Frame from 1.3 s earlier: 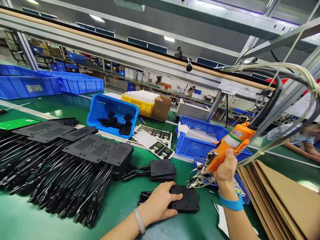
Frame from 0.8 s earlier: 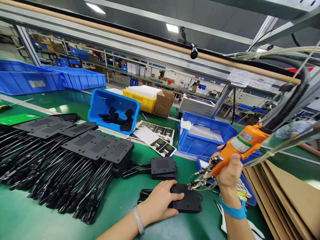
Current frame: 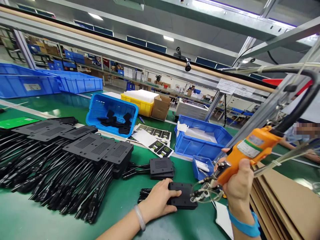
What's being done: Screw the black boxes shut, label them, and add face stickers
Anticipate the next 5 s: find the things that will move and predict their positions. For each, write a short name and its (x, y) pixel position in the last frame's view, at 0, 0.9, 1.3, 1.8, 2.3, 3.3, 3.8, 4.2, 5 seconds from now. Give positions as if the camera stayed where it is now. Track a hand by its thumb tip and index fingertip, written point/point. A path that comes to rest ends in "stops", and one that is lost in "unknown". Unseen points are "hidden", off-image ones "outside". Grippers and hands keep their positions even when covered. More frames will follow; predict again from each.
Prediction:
orange electric screwdriver: (244, 155) (270, 151) (228, 156) (227, 168) hidden (234, 135) (205, 143) (200, 144) (218, 156)
right hand: (247, 158)/(226, 150) (267, 159)/(239, 146) (228, 159)/(213, 152) (223, 174)/(208, 170) unknown

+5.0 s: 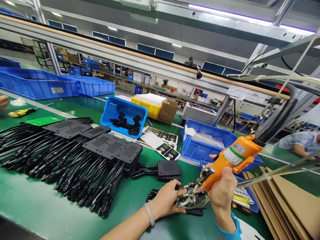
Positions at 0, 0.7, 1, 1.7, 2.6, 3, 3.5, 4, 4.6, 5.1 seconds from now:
orange electric screwdriver: (229, 161) (223, 163) (229, 169) (258, 161) (248, 171) (243, 173) (276, 159) (236, 154) (234, 159) (253, 149)
black box with cables: (189, 201) (189, 202) (190, 200) (170, 164) stops
left hand: (185, 219)/(187, 194) (186, 218)/(187, 195) (187, 217)/(187, 196) (179, 196)/(180, 179) (182, 220)/(188, 195) stops
right hand: (228, 165)/(213, 157) (222, 168)/(208, 163) (229, 175)/(215, 166) (258, 167)/(237, 156) (249, 174)/(231, 163) (241, 178)/(225, 171) (271, 166)/(245, 152) (236, 158)/(222, 152) (233, 164)/(219, 160) (253, 154)/(233, 144)

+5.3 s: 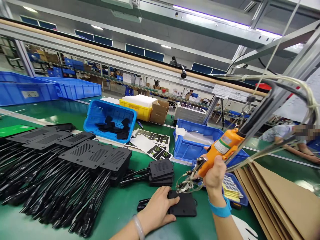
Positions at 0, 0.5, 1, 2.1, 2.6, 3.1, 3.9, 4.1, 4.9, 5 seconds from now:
orange electric screwdriver: (219, 151) (205, 153) (236, 146) hidden hidden (233, 158) (233, 167) (228, 159) (205, 148) (205, 148)
small white sticker paper: hidden hidden (41, 176) (41, 176) (22, 193) (134, 148) hidden hidden hidden hidden
left hand: (176, 224)/(180, 198) (173, 221)/(180, 197) (174, 217)/(178, 195) unknown
right hand: (219, 154)/(206, 147) (205, 156)/(196, 154) (236, 154)/(218, 148) unknown

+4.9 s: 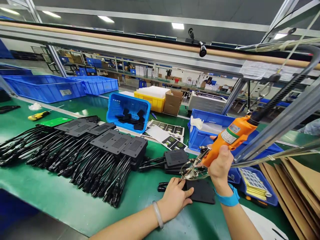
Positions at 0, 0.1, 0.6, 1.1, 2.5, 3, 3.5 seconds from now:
orange electric screwdriver: (226, 140) (226, 139) (227, 149) (244, 148) hidden hidden (216, 118)
black box with cables: (177, 165) (177, 165) (177, 165) (177, 165) hidden hidden (179, 188)
black box with cables: (177, 158) (177, 158) (177, 158) (177, 158) (179, 159) (179, 169) (179, 181)
black box with cables: (201, 191) (201, 190) (200, 191) (199, 189) hidden hidden (179, 177)
left hand: (193, 204)/(194, 189) (193, 204)/(194, 189) (193, 204)/(194, 189) (194, 208)/(193, 181) (177, 159)/(172, 151) unknown
right hand: (225, 144)/(212, 139) (223, 144)/(211, 142) (222, 152)/(210, 147) (240, 156)/(222, 147) unknown

